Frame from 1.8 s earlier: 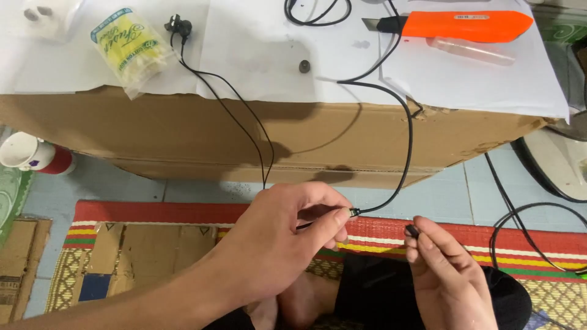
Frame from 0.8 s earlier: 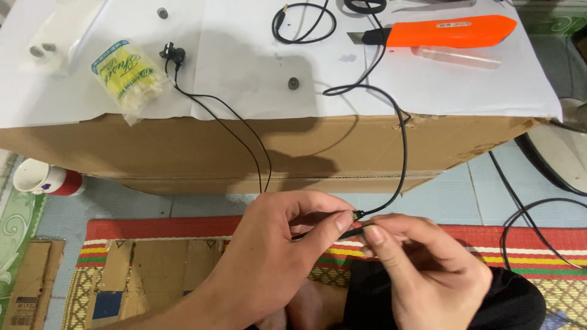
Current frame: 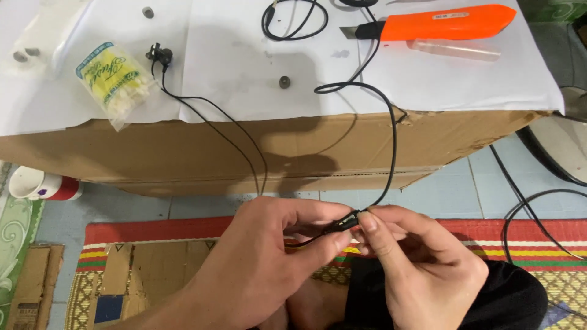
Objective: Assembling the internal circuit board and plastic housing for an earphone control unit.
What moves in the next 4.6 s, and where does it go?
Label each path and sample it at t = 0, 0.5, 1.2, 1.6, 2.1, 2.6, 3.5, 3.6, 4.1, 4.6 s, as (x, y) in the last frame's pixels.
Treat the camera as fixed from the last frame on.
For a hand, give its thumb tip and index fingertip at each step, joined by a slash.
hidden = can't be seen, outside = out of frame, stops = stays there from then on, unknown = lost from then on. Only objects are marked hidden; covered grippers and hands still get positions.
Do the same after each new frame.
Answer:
black wired earphones with inline circuit board: (349, 219) (351, 216) (354, 214) (354, 217) (354, 223) (373, 229) (381, 239) (380, 239) (376, 231) (387, 231)
black plastic housing base: (342, 225) (347, 229) (350, 226) (351, 232) (353, 227) (373, 233) (376, 250) (373, 250) (369, 250) (373, 245)
left hand: (340, 247)/(358, 226) (339, 236)/(351, 250) (340, 230)/(360, 230) (343, 231)/(360, 241) (352, 251)/(370, 234) (359, 245)/(371, 223) (364, 247)/(382, 234) (361, 249)/(379, 235) (358, 237)/(373, 222) (366, 252)/(382, 213)
right hand: (369, 221)/(377, 212) (359, 226)/(372, 217) (335, 255)/(364, 209) (335, 262)/(371, 208) (335, 258)/(365, 218) (383, 250)/(385, 223) (388, 256)/(396, 246) (386, 254)/(394, 243) (388, 249)/(390, 238) (381, 248)/(397, 250)

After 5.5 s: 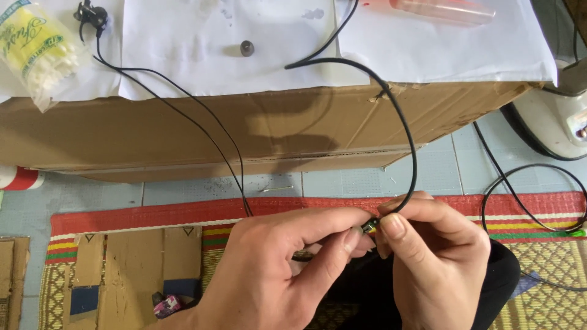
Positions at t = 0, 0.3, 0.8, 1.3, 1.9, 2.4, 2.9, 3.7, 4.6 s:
black wired earphones with inline circuit board: (370, 225) (359, 225) (351, 221) (349, 223) (314, 242) (284, 215) (274, 216) (313, 179) (345, 167)
black plastic housing base: (370, 229) (359, 228) (354, 227) (349, 226) (314, 244) (284, 218) (274, 218) (313, 181) (345, 170)
left hand: (352, 246)/(367, 221) (341, 243)/(363, 222) (339, 244)/(354, 215) (340, 274)/(344, 218) (304, 288)/(313, 256) (248, 237)/(265, 226) (233, 226)/(241, 233) (305, 235)/(305, 224) (305, 235)/(311, 230)
right hand: (389, 224)/(391, 213) (370, 237)/(375, 222) (355, 237)/(350, 227) (378, 222)/(378, 215) (346, 241)/(350, 237) (323, 224)/(309, 204) (303, 236)/(303, 215) (341, 189)/(342, 186) (376, 178)/(368, 185)

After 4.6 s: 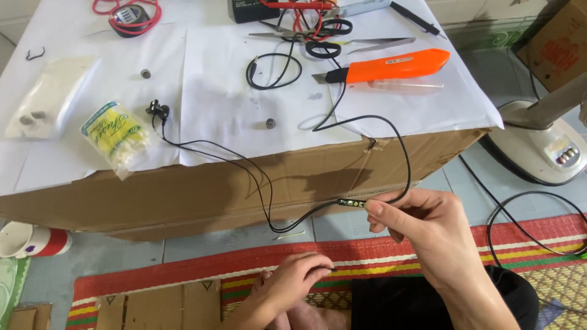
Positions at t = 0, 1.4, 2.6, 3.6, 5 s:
black wired earphones with inline circuit board: (353, 203) (342, 221) (342, 214) (340, 240) (335, 245)
black plastic housing base: (353, 204) (342, 222) (343, 216) (340, 243) (336, 248)
black plastic housing cover: hidden (337, 220) (343, 209) (338, 238) (353, 236)
left hand: (326, 273)/(331, 267) (332, 237)/(335, 229) (327, 232)/(332, 223) (306, 245)/(333, 196) (295, 247)/(321, 193)
right hand: (376, 207)/(371, 214) (362, 223)/(358, 228) (364, 213)/(358, 207) (361, 244)/(364, 225) (368, 252)/(382, 235)

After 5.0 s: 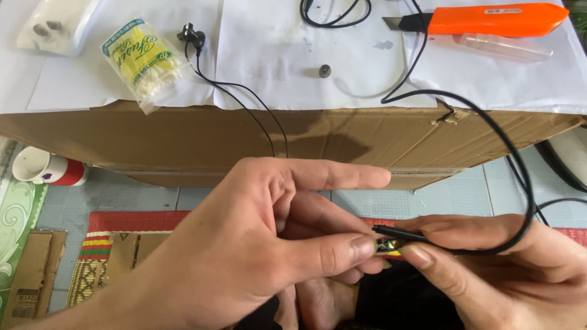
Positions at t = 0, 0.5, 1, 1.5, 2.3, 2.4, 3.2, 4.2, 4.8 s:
black wired earphones with inline circuit board: (387, 246) (394, 251) (407, 271) (408, 276) (405, 267) (403, 268) (402, 269) (424, 287) (392, 285)
black plastic housing base: (387, 249) (394, 254) hidden hidden (407, 272) (405, 272) (405, 273) (424, 291) (392, 289)
black plastic housing cover: (399, 234) (409, 242) (430, 259) (428, 265) (410, 265) (406, 266) (407, 266) (424, 283) (390, 283)
left hand: (359, 253)/(385, 180) (365, 258)/(390, 180) (374, 270)/(402, 192) (365, 282)/(391, 215) (338, 280)/(360, 232) (341, 282)/(362, 234) (327, 287)/(340, 252) (375, 307)/(364, 277) (349, 316)/(337, 290)
right hand: (415, 255)/(439, 240) (423, 268)/(457, 248) (437, 287)/(476, 282) (436, 296)/(453, 291) (443, 281)/(448, 272) (438, 279)/(441, 269) (442, 280)/(444, 269) (436, 311)/(436, 313) (412, 297)/(414, 272)

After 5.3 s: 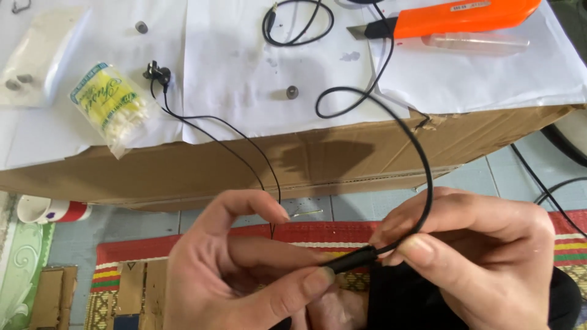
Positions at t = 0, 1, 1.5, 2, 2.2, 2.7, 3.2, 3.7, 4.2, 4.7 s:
black wired earphones with inline circuit board: (349, 262) (334, 263) (345, 274) (351, 286) (352, 298) (353, 285) (358, 274) (370, 293) (386, 296) (388, 305)
black plastic housing base: (349, 265) (334, 266) (345, 272) (351, 282) (352, 294) (353, 282) (358, 270) (370, 289) (386, 292) (388, 301)
black plastic housing cover: (349, 260) (334, 262) (345, 278) (351, 289) (352, 301) (353, 289) (358, 276) (370, 297) (386, 301) (388, 309)
left hand: (308, 283)/(278, 220) (287, 278)/(255, 224) (298, 304)/(227, 255) (228, 308)/(208, 308) (217, 329)/outside outside/(309, 315) (340, 284)/(344, 267) (355, 291)/(348, 294) (377, 310)/(368, 297) (384, 323)/(376, 292)
right hand: (410, 247)/(401, 240) (396, 259)/(391, 248) (408, 278)/(404, 258) (384, 300)/(376, 270) (389, 310)/(378, 281) (378, 285)/(374, 265) (378, 271)/(382, 257) (388, 310)/(394, 264) (386, 306)/(391, 277) (380, 324)/(391, 279)

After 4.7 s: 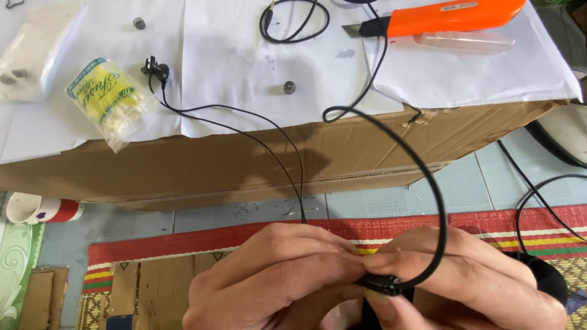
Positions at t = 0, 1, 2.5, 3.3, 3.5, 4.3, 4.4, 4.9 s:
black wired earphones with inline circuit board: (377, 283) (390, 290) (379, 260) (380, 273) (378, 272) (378, 288) (379, 290) (383, 295)
black plastic housing base: (377, 280) (390, 286) (378, 256) (380, 270) (378, 270) (378, 284) (379, 286) (383, 291)
black plastic housing cover: (377, 287) (390, 294) (379, 265) (380, 277) (378, 276) (378, 292) (380, 293) (383, 299)
left hand: (371, 294)/(365, 267) (366, 298)/(374, 284) (351, 270)/(339, 246) (354, 258)/(337, 239) (342, 272)/(331, 255) (339, 303)/(346, 284) (338, 301)/(346, 284) (348, 303)/(351, 284)
right hand: (371, 306)/(380, 262) (419, 305)/(433, 271) (438, 255)/(429, 237) (398, 297)/(392, 244) (393, 300)/(392, 248) (404, 307)/(404, 271) (403, 311)/(401, 277) (392, 310)/(401, 285)

